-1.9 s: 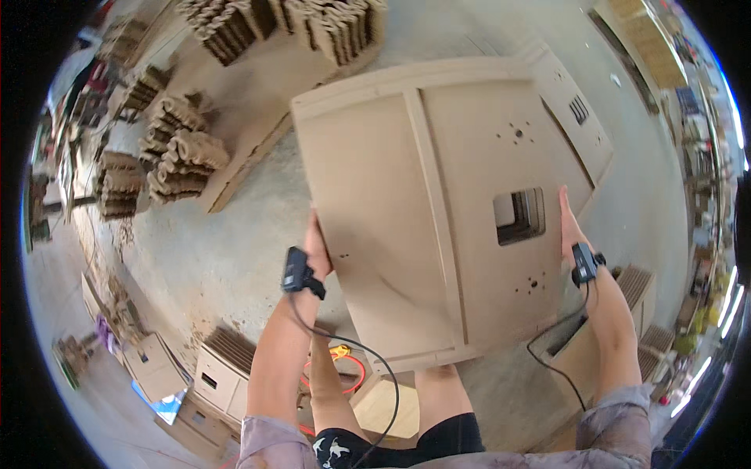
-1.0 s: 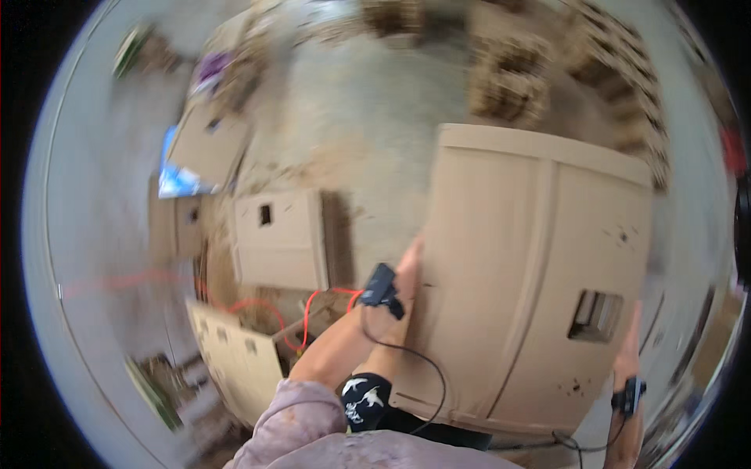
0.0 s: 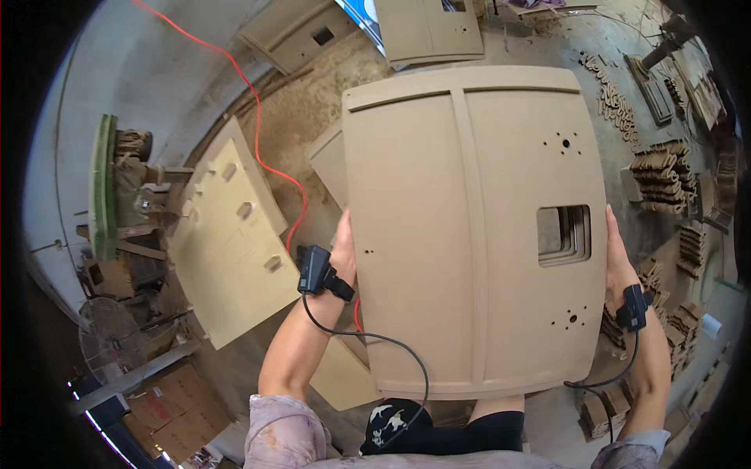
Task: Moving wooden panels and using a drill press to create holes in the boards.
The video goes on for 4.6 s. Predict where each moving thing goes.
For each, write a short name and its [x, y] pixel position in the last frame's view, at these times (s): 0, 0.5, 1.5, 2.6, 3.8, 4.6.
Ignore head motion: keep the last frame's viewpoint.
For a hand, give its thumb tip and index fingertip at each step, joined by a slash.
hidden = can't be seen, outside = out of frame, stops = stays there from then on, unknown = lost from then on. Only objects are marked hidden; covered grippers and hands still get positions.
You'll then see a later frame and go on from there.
stack of brown wooden panels: [472, 232] [402, 200] [408, 182] stops
left hand: [361, 200]/[387, 203] [324, 204]/[340, 205] [338, 256]/[341, 261] [496, 390]/[496, 378] [483, 376]/[487, 361] [484, 411]/[484, 400]
right hand: [609, 205]/[577, 208] [480, 131]/[467, 145] [560, 273]/[567, 274] [394, 462]/[389, 459] [408, 464]/[401, 454] [402, 456]/[405, 440]

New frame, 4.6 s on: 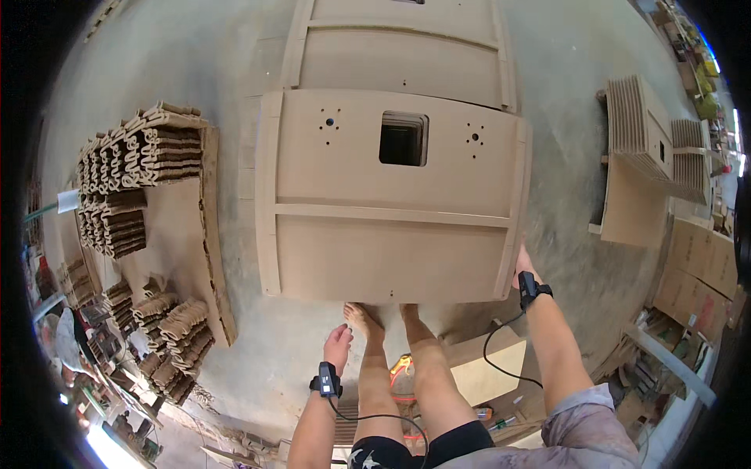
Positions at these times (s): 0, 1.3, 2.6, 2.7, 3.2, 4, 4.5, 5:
stack of brown wooden panels: [393, 197] [362, 235] [328, 244] [322, 253] [311, 367] [285, 417] [328, 464] [357, 461]
left hand: [347, 331]/[345, 326] [269, 298]/[287, 285] [274, 302]/[290, 290] [267, 308]/[284, 296] [254, 394]/[270, 381] [296, 451]/[302, 434] outside/[361, 465] [402, 466]/[402, 455]
right hand: [521, 233]/[499, 242] [456, 316]/[438, 318] [400, 165]/[413, 169] [400, 187]/[414, 184] [408, 265]/[412, 260] [255, 383]/[267, 363] [274, 461]/[278, 454] [315, 465]/[318, 456]

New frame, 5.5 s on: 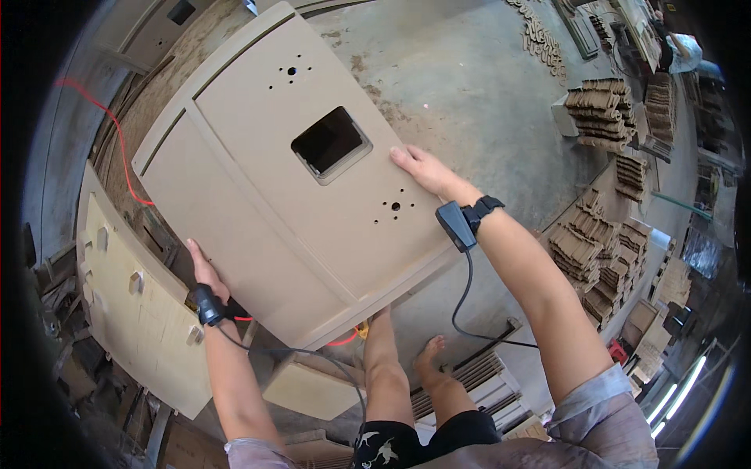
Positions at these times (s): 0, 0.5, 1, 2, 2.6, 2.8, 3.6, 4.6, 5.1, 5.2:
stack of brown wooden panels: [293, 182] [300, 187] [294, 214] [287, 193] stops
left hand: [189, 243]/[207, 240] [187, 239]/[207, 233] [197, 266]/[212, 253] [375, 420]/[371, 412] [362, 453]/[368, 444] [334, 438]/[334, 429] [200, 409]/[187, 396] [215, 404]/[205, 390] [206, 392]/[191, 381] [202, 389]/[186, 380]
right hand: [390, 150]/[394, 146] [398, 152]/[393, 165] [390, 163]/[400, 164] [502, 347]/[504, 339] [482, 332]/[485, 321] [451, 349]/[458, 337] [265, 396]/[272, 373] [237, 368]/[219, 344] [231, 350]/[210, 336] [232, 343]/[218, 333]

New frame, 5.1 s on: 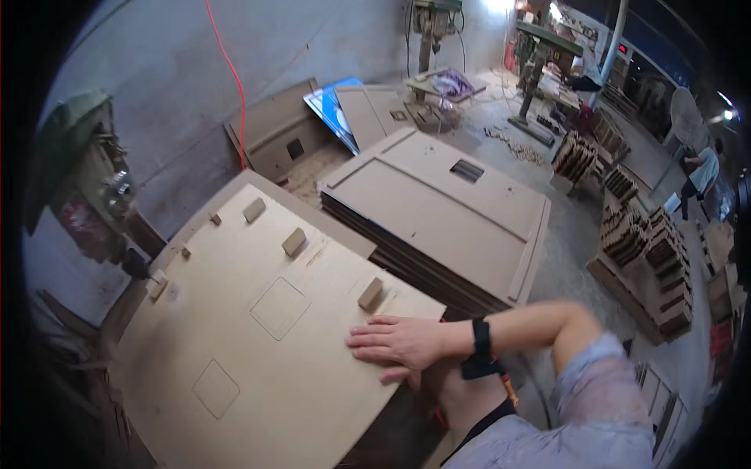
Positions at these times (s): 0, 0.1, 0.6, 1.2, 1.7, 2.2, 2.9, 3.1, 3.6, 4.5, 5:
brown wooden panel with square cutout: [440, 209] [440, 209] [440, 209] [466, 199] [441, 199] [452, 207] [460, 204] [430, 257] [297, 369] [267, 370] [267, 357]
left hand: outside outside outside outside/[342, 444] [408, 244]/[412, 245] [424, 253]/[423, 245] [421, 286]/[411, 275] [381, 382]/[372, 366] outside outside outside
right hand: [385, 369]/[358, 342] [393, 349]/[378, 325] [532, 259]/[528, 261] [517, 267]/[515, 272] [480, 276]/[475, 272] [534, 244]/[513, 241] [543, 281]/[532, 263] [530, 349]/[515, 329] [397, 458]/[384, 447] [420, 409]/[404, 395] [423, 349]/[413, 326]

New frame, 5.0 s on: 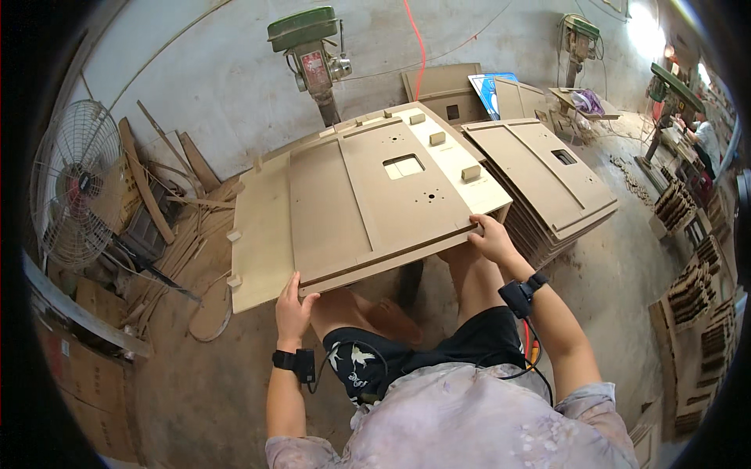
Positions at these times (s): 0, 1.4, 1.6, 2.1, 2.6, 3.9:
left hand: [318, 294]/[296, 274] [280, 287]/[280, 268] [279, 218]/[276, 215] [297, 181]/[287, 184] [297, 173]/[298, 180] [291, 175]/[293, 182]
right hand: [474, 233]/[475, 216] [506, 235]/[503, 220] [489, 200]/[489, 188] [437, 169]/[438, 160] [434, 171]/[434, 162] [485, 247]/[483, 199]

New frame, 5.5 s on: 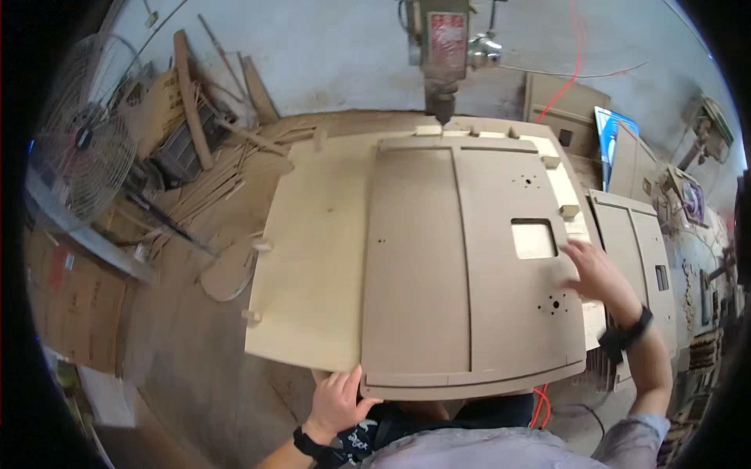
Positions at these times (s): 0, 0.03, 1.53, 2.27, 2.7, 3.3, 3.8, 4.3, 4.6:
brown wooden panel with square cutout: [472, 267] [471, 265] [471, 260] [472, 253] stops
drill press feed lever: [493, 16] [493, 16] [493, 16] [493, 16] [493, 16] [493, 16] [493, 16] [504, 20] [522, 19]
left hand: [378, 400]/[356, 370] [379, 400]/[357, 369] [401, 200]/[384, 176] [446, 196]/[426, 154] stops
right hand: [567, 292]/[567, 255] [560, 272]/[561, 236] [529, 229]/[538, 194] [531, 233]/[540, 197] [528, 230]/[535, 194] [493, 182]/[502, 153] [504, 21]/[498, 28] [500, 0]/[497, 8] [511, 18]/[510, 24]

